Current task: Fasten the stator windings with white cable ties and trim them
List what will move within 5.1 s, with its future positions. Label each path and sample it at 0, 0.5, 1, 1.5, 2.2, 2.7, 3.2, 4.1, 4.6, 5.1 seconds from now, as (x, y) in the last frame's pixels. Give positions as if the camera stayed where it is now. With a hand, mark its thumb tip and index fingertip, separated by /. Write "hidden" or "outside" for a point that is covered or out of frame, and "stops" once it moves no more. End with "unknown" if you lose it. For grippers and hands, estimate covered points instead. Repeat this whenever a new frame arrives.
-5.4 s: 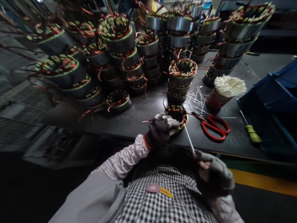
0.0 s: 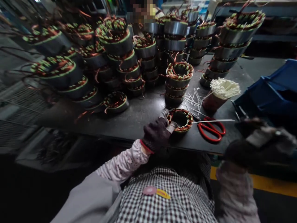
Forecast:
red-handled scissors: (209, 128) (209, 128) (209, 128) (209, 128) (209, 128) (209, 128) (209, 128) (211, 138) (212, 144) (212, 129)
white cable tie: (211, 121) (212, 123) (213, 122) (212, 123) (213, 123) (214, 123) (202, 132) (224, 129) hidden hidden
white cable tie: hidden hidden (184, 143) (180, 130) (182, 129) (182, 128) (185, 124) (186, 126) (188, 125) hidden
left hand: (174, 123)/(169, 118) (175, 124)/(182, 122) (176, 125)/(185, 121) (177, 125)/(182, 116) (178, 131)/(182, 128) (179, 129)/(182, 127) (182, 135)/(181, 133) (174, 134)/(173, 124) (174, 134)/(173, 120) (181, 141)/(183, 126)

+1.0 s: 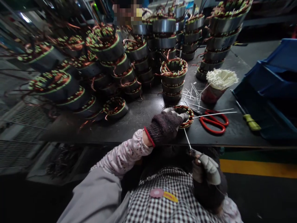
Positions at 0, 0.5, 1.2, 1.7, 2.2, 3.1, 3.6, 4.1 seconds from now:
red-handled scissors: (211, 121) (211, 121) (211, 121) (211, 121) (211, 121) (214, 130) (216, 136) (214, 121)
white cable tie: (214, 114) (214, 115) (215, 115) (215, 114) (205, 126) (227, 119) hidden hidden
white cable tie: (187, 139) (182, 126) (184, 125) (184, 124) (187, 120) (187, 122) (189, 120) hidden
left hand: (178, 122)/(186, 116) (179, 122)/(182, 112) (180, 127)/(184, 124) (181, 125)/(183, 123) (185, 131)/(184, 129) (177, 131)/(174, 121) (176, 131)/(174, 118) (185, 137)/(184, 122)
right hand: (193, 163)/(193, 155) (187, 146)/(181, 140) (183, 126)/(182, 124) (185, 133)/(184, 134) (210, 104)/(206, 103) unknown

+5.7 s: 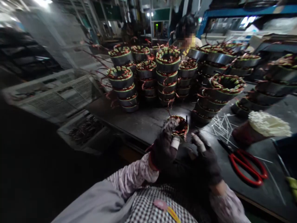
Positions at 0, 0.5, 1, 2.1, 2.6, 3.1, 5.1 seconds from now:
copper-wound stator: (177, 128) (192, 133) (195, 132) (193, 137) (194, 138) (194, 137) (201, 142)
left hand: (177, 137)/(178, 126) (187, 108)/(188, 110) (201, 150)/(204, 139) (192, 143)/(198, 138) (196, 143)/(199, 139) (199, 146)/(201, 145) (202, 152)/(207, 151)
right hand: (189, 146)/(189, 133) (214, 137)/(213, 136) (268, 139)/(271, 140) unknown

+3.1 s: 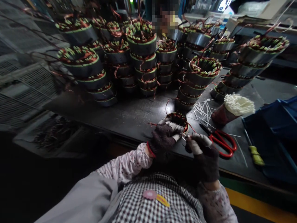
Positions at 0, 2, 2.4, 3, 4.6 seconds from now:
copper-wound stator: (177, 125) (183, 128) (182, 127) (182, 126) (181, 125)
white cable tie: hidden (211, 125) (202, 133) (187, 146) hidden
left hand: (181, 132)/(183, 131) (185, 138)/(189, 136) (181, 134)/(187, 132) (181, 132)/(183, 124) (183, 136)/(185, 127)
right hand: (187, 136)/(186, 137) (239, 111)/(241, 113) unknown

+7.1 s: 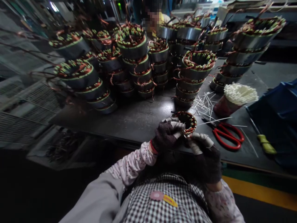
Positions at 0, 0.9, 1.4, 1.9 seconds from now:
white cable tie: (187, 136) (185, 131) (183, 137) (188, 124)
left hand: (185, 129)/(184, 132) (185, 133)/(187, 132) (183, 130)/(185, 126) (184, 133)/(184, 131)
right hand: (189, 140)/(187, 137) (186, 133)/(183, 130) (185, 146)/(183, 145) (215, 120)/(210, 117)

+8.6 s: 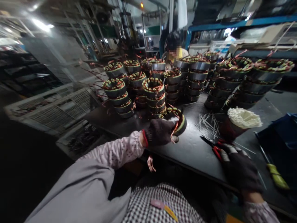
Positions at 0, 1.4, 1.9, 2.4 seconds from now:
copper-wound stator: (174, 122) (188, 141) (191, 142) (190, 141)
red-handled scissors: (217, 148) (224, 151) stops
left hand: (179, 145)/(179, 137) (191, 153)/(192, 146) (187, 148)/(190, 142) (190, 148)/(192, 145)
right hand: (220, 150)/(218, 146) (261, 132)/(266, 136) unknown

